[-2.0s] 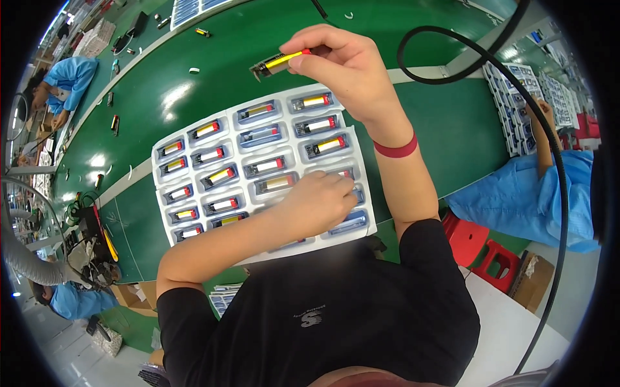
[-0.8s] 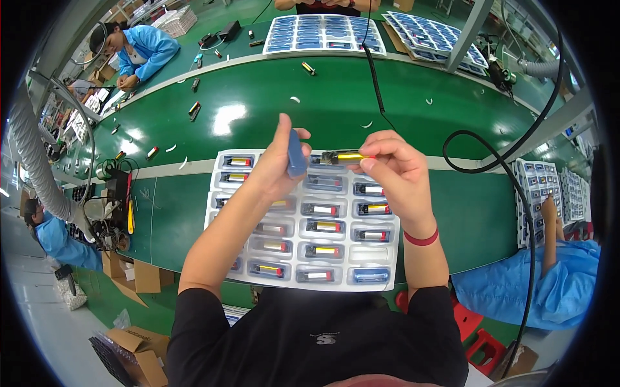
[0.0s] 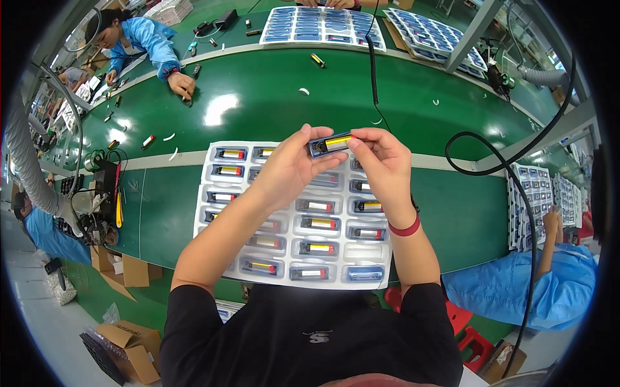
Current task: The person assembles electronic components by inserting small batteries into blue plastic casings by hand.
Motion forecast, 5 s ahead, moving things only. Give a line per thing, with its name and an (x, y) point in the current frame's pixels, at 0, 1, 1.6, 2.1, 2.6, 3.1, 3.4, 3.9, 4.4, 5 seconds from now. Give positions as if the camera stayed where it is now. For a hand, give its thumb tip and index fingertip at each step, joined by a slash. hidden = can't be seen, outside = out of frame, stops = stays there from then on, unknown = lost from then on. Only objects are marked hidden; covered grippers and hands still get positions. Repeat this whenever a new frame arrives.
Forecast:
yellow and silver battery with red cap: (332, 144) (332, 144) (330, 149) (342, 183) (354, 219) (365, 253) stops
blue plastic casing: (329, 145) (330, 144) (330, 143) (331, 152) (364, 261) (364, 254) stops
silver battery with red cap: (148, 141) (148, 141) (148, 141) (148, 141) (166, 138) (240, 123) (399, 223) (422, 204) (372, 198) (351, 183)
blue plastic casing: (364, 274) (364, 274) (364, 274) (364, 274) (364, 274) (364, 274) (364, 274) (377, 277) (341, 181) (344, 181)
left hand: (303, 123)/(330, 131) (309, 124)/(334, 131) (325, 151)/(331, 135) (323, 163)/(328, 144) (164, 143)/(158, 134) (221, 128)/(222, 120) (372, 225)/(376, 210) (366, 286)/(367, 278) (334, 202)/(348, 174) (340, 195)/(353, 169)
right hand: (353, 142)/(352, 133) (348, 142)/(345, 135) (345, 151)/(342, 134) (347, 157)/(344, 140) (379, 265)/(380, 258) (378, 235)/(382, 218) (385, 227)/(384, 211) (416, 209)/(412, 193) (381, 202)/(383, 186) (367, 184)/(369, 177)

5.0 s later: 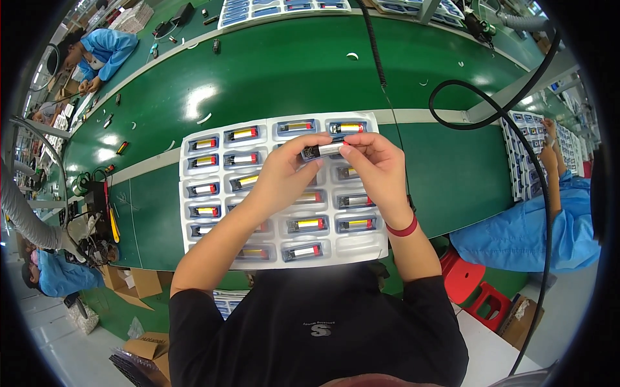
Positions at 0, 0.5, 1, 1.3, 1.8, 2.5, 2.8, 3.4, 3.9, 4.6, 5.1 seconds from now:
yellow and silver battery with red cap: (356, 224) (356, 224) (356, 224) (356, 224) (356, 224) (356, 224) (358, 226) (358, 226) (364, 230) (363, 226) (370, 229)
blue plastic casing: (356, 225) (356, 225) (356, 225) (356, 225) (356, 225) (356, 225) (358, 227) (358, 227) (363, 231) (362, 228) (369, 231)
silver battery with red cap: (325, 150) (326, 150) hidden hidden hidden (361, 240) (363, 245) (362, 245) (363, 247) (363, 242) (369, 247)
blue plastic casing: (322, 150) (323, 150) (322, 151) (344, 181) (359, 207) (360, 241) (362, 245) (361, 245) (362, 247) (362, 242) (368, 247)
left hand: (318, 165)/(327, 135) (325, 166)/(331, 137) (318, 163)/(328, 137) (322, 191)/(337, 172) (340, 217)/(360, 198) (186, 195)/(187, 177) (160, 192)/(175, 174) (183, 185)/(193, 165) (178, 185)/(183, 155) (185, 179)/(195, 157) (175, 176)/(186, 153)
right hand: (344, 149)/(346, 141) (342, 150)/(343, 139) (342, 147)/(345, 127) (359, 190)/(355, 173) (370, 215)/(373, 201) (387, 202)/(403, 177) (377, 202)/(381, 175) (383, 185)/(378, 157) (389, 184)/(382, 153) (382, 161)/(354, 163) (384, 166)/(361, 154)

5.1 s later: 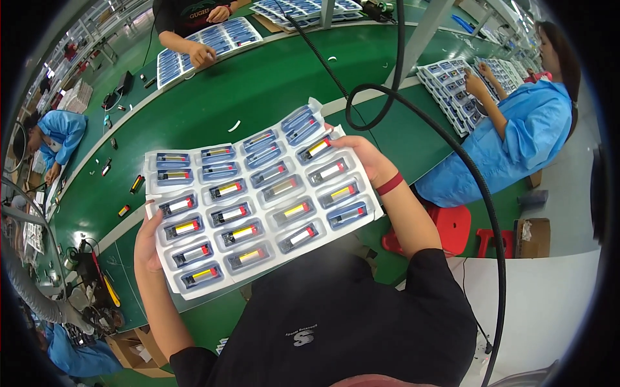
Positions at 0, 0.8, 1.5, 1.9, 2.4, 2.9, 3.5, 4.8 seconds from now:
yellow and silver battery with red cap: (340, 193) (457, 155) hidden hidden hidden hidden hidden hidden
blue plastic casing: (340, 194) (457, 156) hidden hidden hidden hidden hidden hidden
white compartment tray: (254, 198) (404, 140) (391, 130) (384, 131) stops
yellow and silver battery with red cap: (137, 183) (137, 183) (137, 183) (137, 183) (144, 157) (139, 151) (147, 154) hidden
blue plastic casing: hidden (173, 189) (173, 189) (180, 187) (188, 186) (158, 164) (173, 157) (180, 153)
left hand: (161, 212)/(165, 193) (350, 135)/(336, 116) (366, 143)/(350, 130) (168, 190)/(169, 185) (185, 193)/(184, 182) (170, 164)/(162, 154) (154, 160)/(171, 147) (179, 166)/(179, 152)
right hand: (331, 145)/(310, 146) (447, 109)/(436, 95) (421, 97)/(417, 87) (193, 142)/(184, 136) (173, 153)/(168, 151) (189, 140)/(185, 138) (184, 145)/(184, 137) (187, 149)/(179, 138)

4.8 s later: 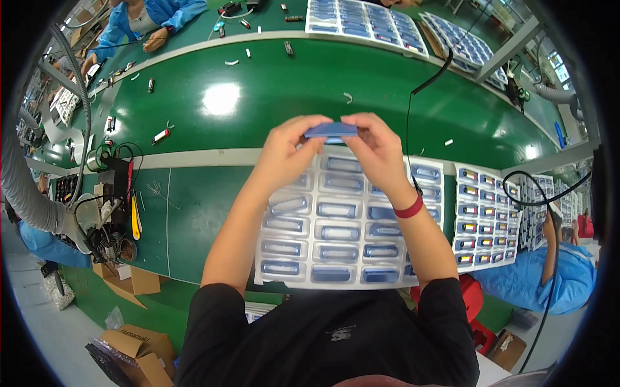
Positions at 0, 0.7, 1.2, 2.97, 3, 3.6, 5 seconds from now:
blue plastic casing: (331, 131) (296, 160) stops
yellow and silver battery with red cap: hidden (299, 138) (330, 103) (329, 127) (329, 127) (327, 124) (284, 180)
blue plastic casing: (298, 181) (293, 182) (283, 118) (328, 128) (328, 128) (325, 123) (283, 181)
silver battery with red cap: (161, 135) (161, 135) (161, 135) (161, 135) (161, 135) (161, 135) (233, 128)
left hand: (319, 143)/(327, 127) (278, 186)/(278, 180) (266, 107)/(280, 102) (307, 128)/(330, 115) (308, 128)/(331, 115) (320, 130)/(330, 115) (228, 145)/(223, 133)
right hand: (346, 134)/(345, 116) (311, 138)/(310, 129) (342, 108)/(336, 99) (345, 122)/(347, 117) (345, 123)/(347, 118) (342, 124)/(344, 115) (297, 178)/(297, 171)

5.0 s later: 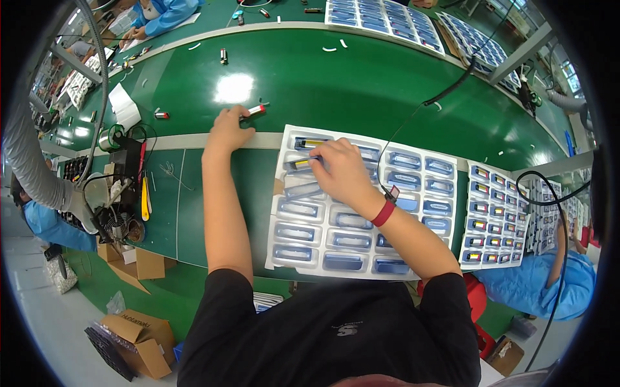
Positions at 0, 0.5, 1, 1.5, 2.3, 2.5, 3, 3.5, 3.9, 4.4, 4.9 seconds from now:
silver battery with red cap: (254, 110) (262, 101) (357, 153) (365, 145) (311, 151) (311, 151) hidden hidden hidden (303, 191) (303, 191)
blue plastic casing: (302, 190) (302, 190) (302, 190) (308, 176) (307, 149) (308, 150) (310, 150) (304, 148) (316, 188) (302, 192) (302, 192)
yellow and silver battery with red cap: (223, 56) (223, 56) (223, 56) (223, 56) (223, 56) (223, 56) (223, 56) (223, 56) (223, 56) (294, 47) (283, 64)
blue plastic casing: (298, 209) (298, 209) (298, 209) (298, 209) (298, 209) (298, 209) (298, 209) (298, 209) (298, 209) (311, 212) (274, 140)
left hand: (245, 128)/(241, 116) (254, 108)/(248, 101) (328, 137)/(333, 128) (310, 181)/(313, 162) (312, 158)/(316, 135) (315, 158)/(318, 136) (302, 153)/(306, 137) (295, 153)/(300, 137) (308, 214)/(306, 202) (299, 215)/(301, 209) (262, 135)/(275, 115)
right hand: (315, 162)/(315, 156) (333, 148)/(332, 140) (350, 156)/(346, 139) (374, 140)/(367, 129) (325, 147)/(326, 139) (324, 148)/(325, 139) (327, 158)/(324, 140) (319, 152)/(318, 141) (321, 186)/(322, 181) (295, 55)/(293, 43) (292, 63)/(290, 52)

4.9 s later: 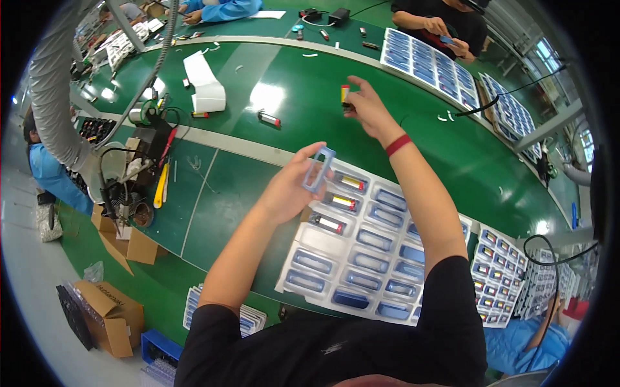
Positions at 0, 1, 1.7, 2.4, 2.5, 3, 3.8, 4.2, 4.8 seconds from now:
yellow and silver battery with red cap: (346, 97) (358, 186) (351, 185) (348, 186) hidden hidden hidden (322, 242) (325, 242)
blue plastic casing: (318, 169) (334, 185) (346, 177) (347, 175) (349, 178) (349, 189) (346, 221) (318, 241) (324, 243)
silver battery with red cap: (269, 119) (269, 119) (269, 119) (269, 119) (269, 119) (269, 119) (269, 119) (269, 119) (384, 141)
blue plastic casing: (313, 261) (313, 261) (313, 261) (313, 261) (313, 261) (313, 261) (313, 261) (319, 265) (338, 179)
left hand: (309, 162)/(324, 145) (339, 173)/(338, 157) (321, 164)/(349, 164) (342, 181)/(350, 168) (341, 184)/(347, 171) (337, 193)/(348, 174) (328, 210)/(342, 201) (307, 270)/(310, 267) (331, 175)/(341, 150)
right hand: (346, 95)/(345, 84) (376, 177)/(374, 165) (360, 178)/(365, 167) (360, 181)/(358, 165) (363, 183)/(362, 166) (368, 198)/(362, 180) (347, 229)/(350, 217) (329, 238)/(334, 236) (379, 146)/(383, 136)

